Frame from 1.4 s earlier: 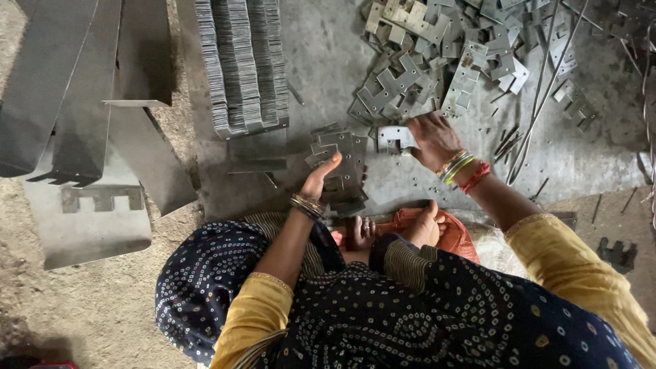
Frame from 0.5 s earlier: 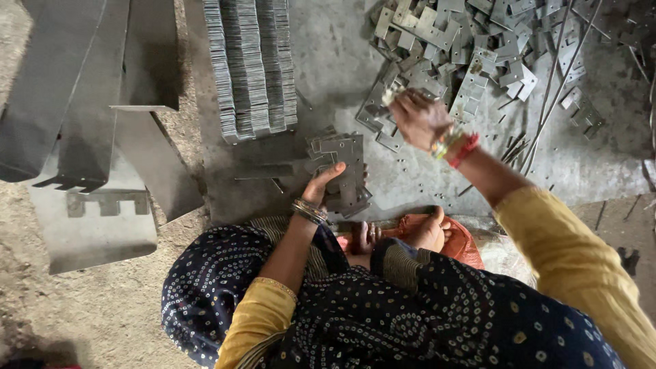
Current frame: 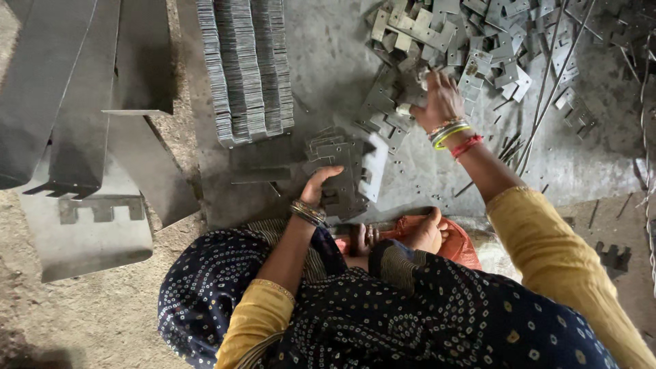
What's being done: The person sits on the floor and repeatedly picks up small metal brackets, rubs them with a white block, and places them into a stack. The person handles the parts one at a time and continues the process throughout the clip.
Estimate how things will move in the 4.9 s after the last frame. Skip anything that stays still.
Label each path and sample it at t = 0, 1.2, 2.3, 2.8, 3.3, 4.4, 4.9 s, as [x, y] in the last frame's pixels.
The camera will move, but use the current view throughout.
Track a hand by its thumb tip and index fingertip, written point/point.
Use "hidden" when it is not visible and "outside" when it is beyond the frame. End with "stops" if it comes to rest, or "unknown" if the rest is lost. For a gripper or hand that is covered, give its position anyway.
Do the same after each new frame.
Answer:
first bunch of notched metal brackets: [339, 172] [341, 174] [359, 166] [358, 170] [302, 161] hidden hidden
left hand: [334, 170]/[343, 171] [335, 166]/[340, 162] [343, 139]/[338, 146] [338, 193]/[336, 143] [279, 181]/[276, 125] [253, 129]/[228, 103] [380, 147]/[387, 133]
right hand: [414, 108]/[426, 79] [415, 160]/[408, 158] [375, 180]/[386, 143] [369, 187]/[380, 146] [325, 175]/[314, 143] [348, 124]/[364, 88] [408, 43]/outside

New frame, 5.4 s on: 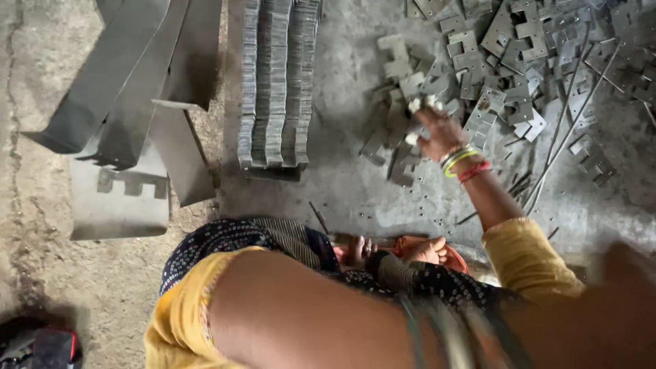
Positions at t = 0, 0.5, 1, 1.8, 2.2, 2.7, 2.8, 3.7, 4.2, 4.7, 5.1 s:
second bunch of notched metal brackets: hidden hidden [351, 162] [351, 178] [344, 184] [343, 183] [349, 183] [342, 188] [338, 191] [344, 192] [353, 190]
dark notched metal bracket: [404, 165] [404, 165] [404, 165] [404, 165] [404, 165] [404, 165] [404, 165] [404, 165] [404, 165] [406, 199] hidden
left hand: [412, 182]/[417, 175] [353, 142]/[366, 146] [330, 142]/[359, 143] [333, 154]/[333, 145] [326, 162]/[352, 169] [323, 157]/[350, 166] [332, 169]/[347, 173] [348, 180]/[348, 169] [335, 179]/[340, 172] [326, 165]/[353, 171] [332, 160]/[343, 161]
right hand: [419, 140]/[417, 113] [420, 145]/[421, 137] [420, 139]/[424, 127] [386, 172]/[384, 152] [386, 98]/[400, 83] [399, 141]/[414, 115] [399, 135]/[416, 122] [374, 102]/[375, 93] [386, 149]/[398, 137] [412, 186]/[401, 181] [407, 171]/[388, 163]

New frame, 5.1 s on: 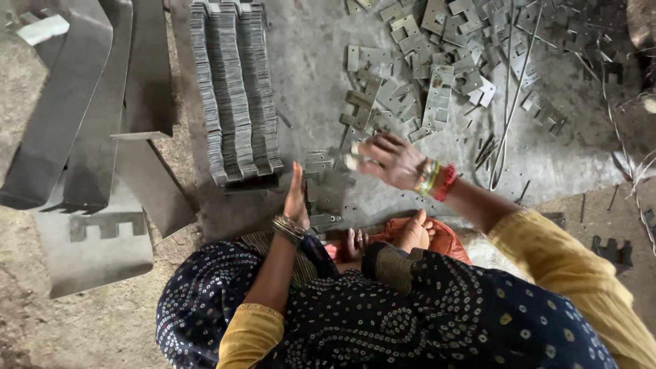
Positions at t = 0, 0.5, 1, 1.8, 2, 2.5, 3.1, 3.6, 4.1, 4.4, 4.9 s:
left hand: [296, 166]/[309, 165] [296, 171]/[320, 171] [293, 166]/[322, 166] [308, 163]/[338, 172] [294, 167]/[333, 174] [305, 180]/[314, 175] [313, 174]/[324, 171] [295, 172]/[328, 171] [293, 166]/[329, 170] [304, 175]/[329, 172] [316, 177]/[325, 175]
right hand: [370, 164]/[350, 159] [356, 150]/[362, 150] [357, 165]/[359, 157] [391, 159]/[383, 139] [382, 157]/[387, 133] [401, 147]/[413, 127] [376, 164]/[372, 151] [360, 99]/[391, 72] [385, 121]/[387, 90] [395, 111]/[400, 99] [383, 83]/[382, 52]

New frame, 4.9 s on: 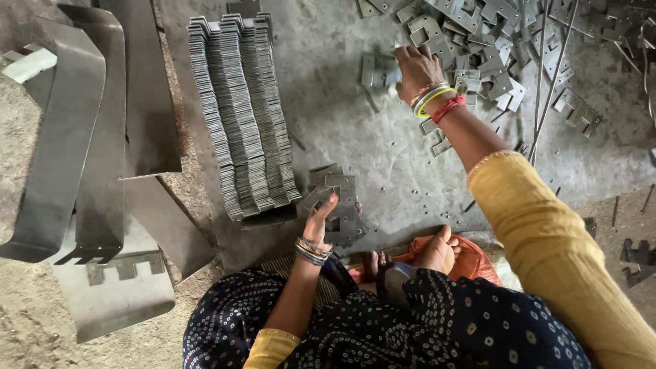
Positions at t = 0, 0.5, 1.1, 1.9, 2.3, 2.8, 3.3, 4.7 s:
second bunch of notched metal brackets: [336, 205] [338, 210] [343, 215] [352, 207] [396, 190] [371, 198] [366, 207] [372, 191]
notched metal bracket: [383, 72] [379, 160] [377, 158] hidden hidden hidden hidden hidden
notched metal bracket: hidden [450, 153] [436, 145] stops
left hand: [334, 195]/[343, 189] [326, 197]/[335, 190] [335, 204]/[347, 207] [359, 195]/[360, 188] [380, 189]/[381, 183] [325, 178]/[351, 172] [336, 186]/[344, 171] [295, 197]/[265, 167]
right hand: [400, 87]/[398, 55] [394, 172]/[394, 140] [396, 173]/[394, 156] [394, 197]/[400, 155] [397, 206]/[402, 171] [378, 210]/[395, 169] [376, 221]/[384, 184] [383, 204]/[399, 170]

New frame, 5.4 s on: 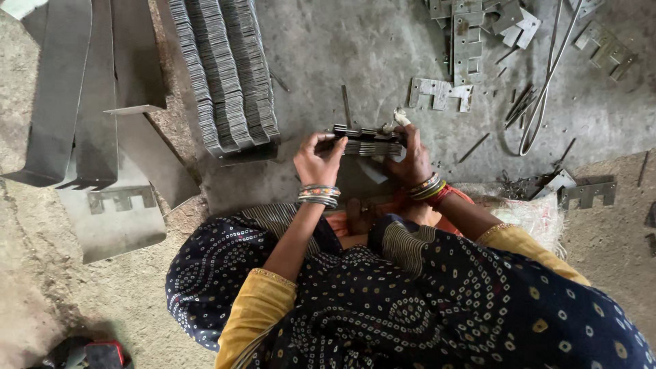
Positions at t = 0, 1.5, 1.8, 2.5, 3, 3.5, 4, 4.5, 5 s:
second bunch of notched metal brackets: [366, 141] [364, 140] [356, 133] [357, 134] [356, 127] [256, 142] [249, 149] [246, 143] hidden
shiny E-shaped metal bracket: hidden [199, 100] outside hidden hidden hidden hidden hidden hidden
left hand: [344, 137]/[329, 137] [159, 129]/[158, 126] outside [231, 152]/[198, 113] [228, 145]/[222, 118] [233, 146]/[218, 115] [216, 150]/[208, 118] [228, 146]/[204, 135] [237, 140]/[218, 124]
right hand: [380, 156]/[400, 124] [377, 159]/[383, 125] [369, 155]/[376, 115] [373, 150]/[373, 125] [367, 140]/[369, 120] [276, 156]/[268, 131] [256, 156]/[248, 133] [258, 138]/[249, 121] [284, 106]/[283, 95]

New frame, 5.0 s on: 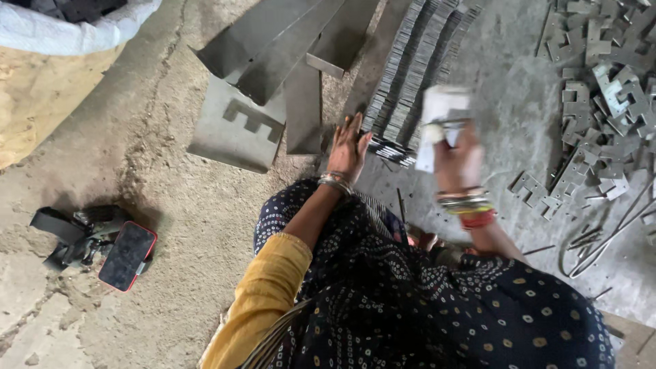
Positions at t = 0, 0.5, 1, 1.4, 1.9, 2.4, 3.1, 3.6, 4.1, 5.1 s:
long bent metal strip: [256, 33] [256, 33] [256, 33] [256, 33] [256, 33] [256, 33] [256, 33] [256, 33] [270, 2] [506, 84]
few flat metal brackets held together: [443, 121] [391, 129] [393, 126] [395, 117] [393, 121] [392, 123] [388, 133] [387, 144] [393, 145] [436, 137]
left hand: [367, 136]/[356, 117] [370, 134]/[352, 117] [365, 129]/[357, 118] [362, 129]/[355, 112] [364, 121]/[361, 109] [361, 127]/[358, 110] [359, 128]/[358, 112] [337, 113]/[329, 114] [207, 69]/[192, 72] [377, 167]/[339, 147]
right hand: [437, 134]/[442, 126] [396, 150]/[414, 134] [393, 153]/[405, 140] [394, 146]/[411, 124] [399, 148]/[415, 133] [393, 149]/[407, 134] [394, 155]/[403, 141] [398, 166]/[408, 146] [399, 166]/[411, 155] [436, 152]/[450, 149]

